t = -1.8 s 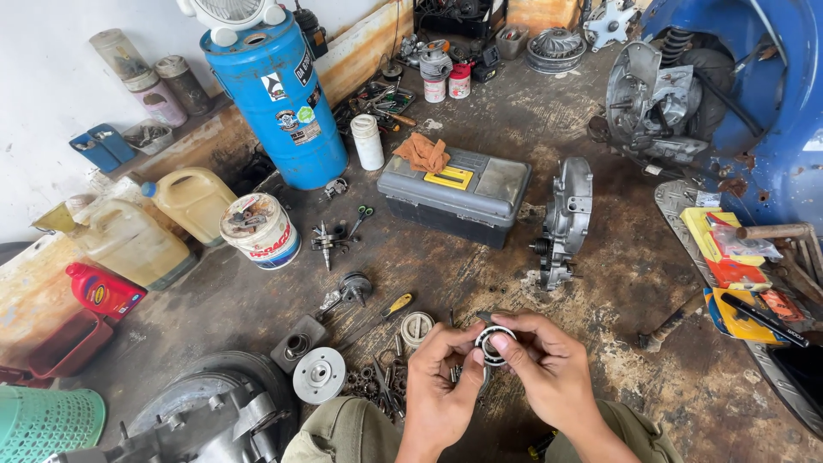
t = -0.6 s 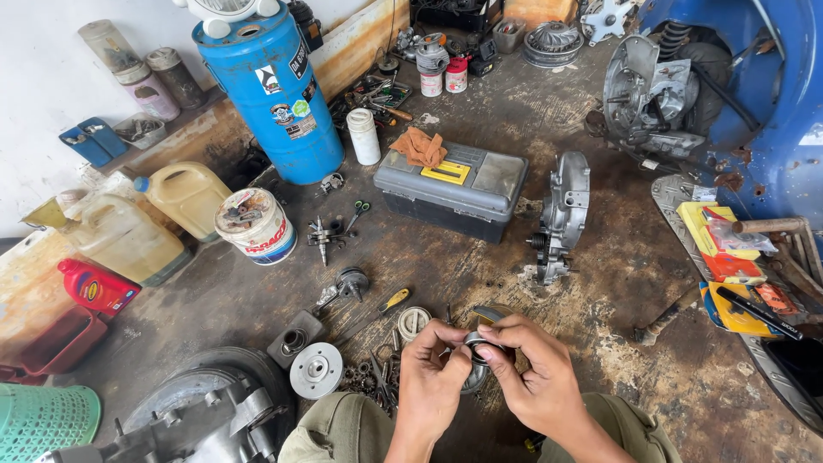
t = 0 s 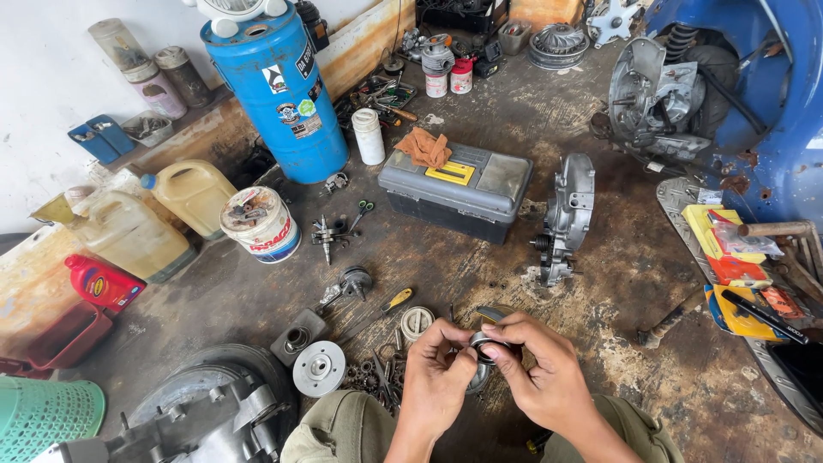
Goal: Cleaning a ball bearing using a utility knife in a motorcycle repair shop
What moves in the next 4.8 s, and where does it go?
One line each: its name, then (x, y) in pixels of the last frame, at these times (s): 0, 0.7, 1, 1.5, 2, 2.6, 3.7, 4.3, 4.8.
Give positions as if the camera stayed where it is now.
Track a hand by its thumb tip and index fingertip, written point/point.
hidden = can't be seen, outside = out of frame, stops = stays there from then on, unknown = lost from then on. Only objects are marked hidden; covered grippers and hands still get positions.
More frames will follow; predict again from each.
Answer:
steel ball bearing: (485, 347) (484, 349) (484, 347) (483, 348) (483, 350) (484, 350) (471, 332) (459, 327) (464, 328)
left hand: (474, 356)/(474, 347) (470, 357)/(472, 349) (470, 358)/(472, 348) (470, 358)/(470, 348) (470, 356)/(468, 351) (471, 358)/(470, 351) (456, 325)/(462, 320) (444, 320)/(449, 307) (453, 333)/(452, 309)
right hand: (487, 351)/(489, 342) (484, 353)/(492, 348) (485, 352)/(490, 345) (484, 353)/(492, 348) (483, 354)/(490, 349) (485, 355)/(489, 346) (505, 322)/(491, 297) (502, 332)/(502, 315) (507, 337)/(500, 325)

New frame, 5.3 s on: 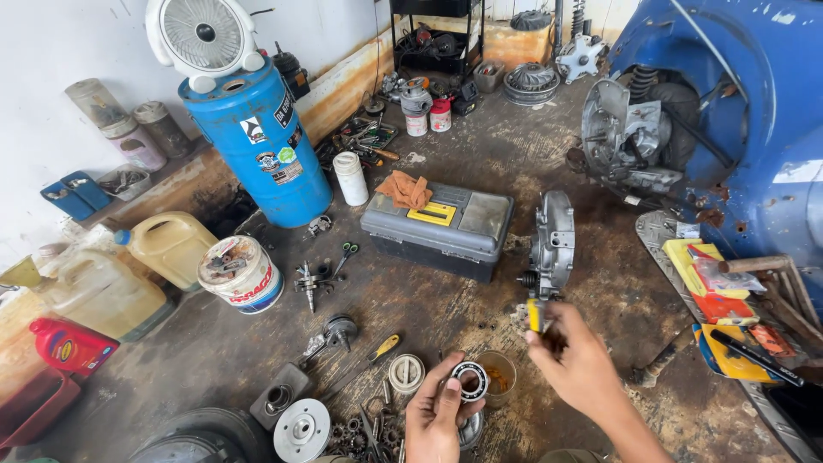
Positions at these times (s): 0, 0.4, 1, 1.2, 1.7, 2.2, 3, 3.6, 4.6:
steel ball bearing: (468, 382) (473, 387) (483, 391) (476, 398) (477, 405) (470, 400) (454, 399) (463, 401) (483, 398)
yellow utility knife: (534, 316) (595, 342) (601, 413) (602, 411) (620, 444) (593, 447) (594, 431) (585, 435) (551, 446)
left hand: (453, 381)/(457, 359) (455, 377)/(465, 364) (512, 407)/(488, 363) (501, 399)/(489, 380) (450, 387)/(481, 372) (492, 414)/(472, 364) (476, 411)/(456, 375) (447, 387)/(457, 359) (476, 411)/(477, 375)
right hand: (533, 339)/(544, 308) (558, 348)/(573, 320) (581, 393)/(569, 365) (583, 390)/(570, 361) (571, 414)/(585, 391) (540, 422)/(555, 396) (543, 410)/(556, 383) (535, 412)/(542, 380) (505, 427)/(511, 390)

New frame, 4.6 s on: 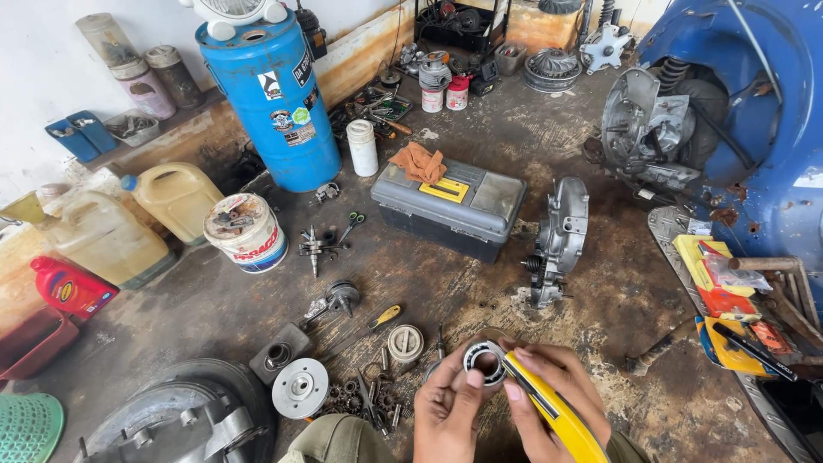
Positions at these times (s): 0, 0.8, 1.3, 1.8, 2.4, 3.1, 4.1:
yellow utility knife: (553, 408) (550, 413) (552, 413) (548, 413) (549, 412) (545, 412) (540, 418)
right hand: (506, 391)/(515, 357) (504, 398)/(512, 371) (506, 398)/(515, 368) (501, 396)/(510, 369) (504, 396)/(512, 368) (501, 397)/(511, 372) (497, 401)/(507, 377)

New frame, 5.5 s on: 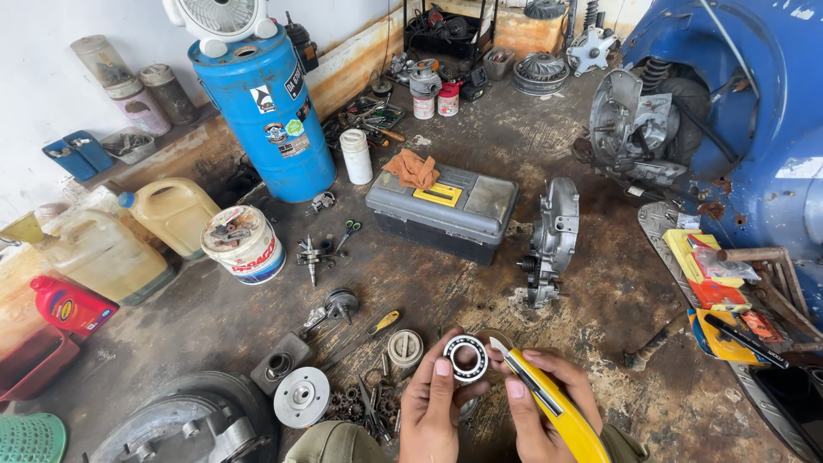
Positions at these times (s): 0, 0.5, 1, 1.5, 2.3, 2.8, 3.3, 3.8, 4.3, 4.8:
yellow utility knife: (556, 404) (562, 404) (562, 401) (572, 411) (583, 419) (577, 418) (555, 426) (552, 426) (548, 426) (539, 429)
left hand: (442, 363)/(457, 334) (472, 380)/(456, 333) (474, 388)/(447, 327) (471, 396)/(455, 331) stops
right hand: (514, 384)/(533, 359) (519, 385)/(534, 357) (512, 382)/(521, 353) (506, 397)/(522, 368) (503, 397)/(509, 375) (501, 396)/(508, 375) (495, 401)/(503, 385) (496, 399)/(504, 388) stops

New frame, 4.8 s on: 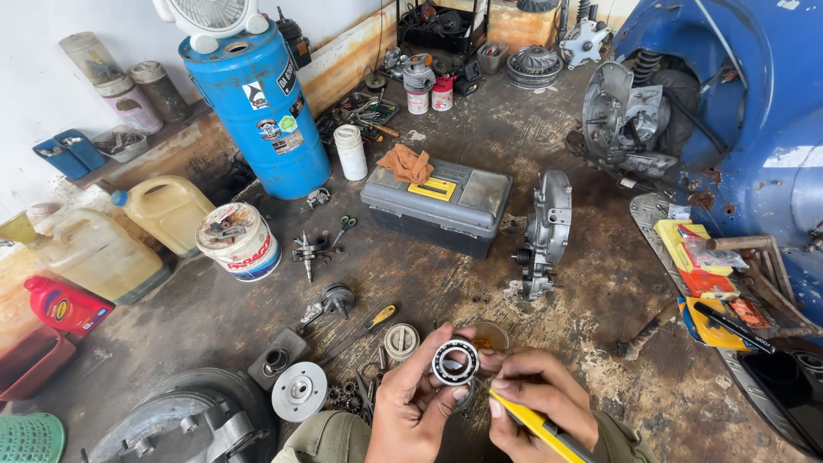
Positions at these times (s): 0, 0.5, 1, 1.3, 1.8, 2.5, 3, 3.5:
yellow utility knife: (536, 423) (544, 420) (545, 421) (542, 422) (569, 400) (573, 396) stops
left hand: (464, 396)/(452, 331) (466, 392)/(453, 329) (467, 395)/(454, 331) (465, 397)/(455, 331) (474, 377)/(447, 316) (471, 375)/(451, 319) (474, 373)/(456, 326) (479, 381)/(453, 320)
right hand: (489, 400)/(497, 388) (490, 395)/(500, 382) (491, 397)/(504, 386) (491, 396)/(504, 385) (508, 378)/(518, 359) (509, 374)/(521, 354) stops

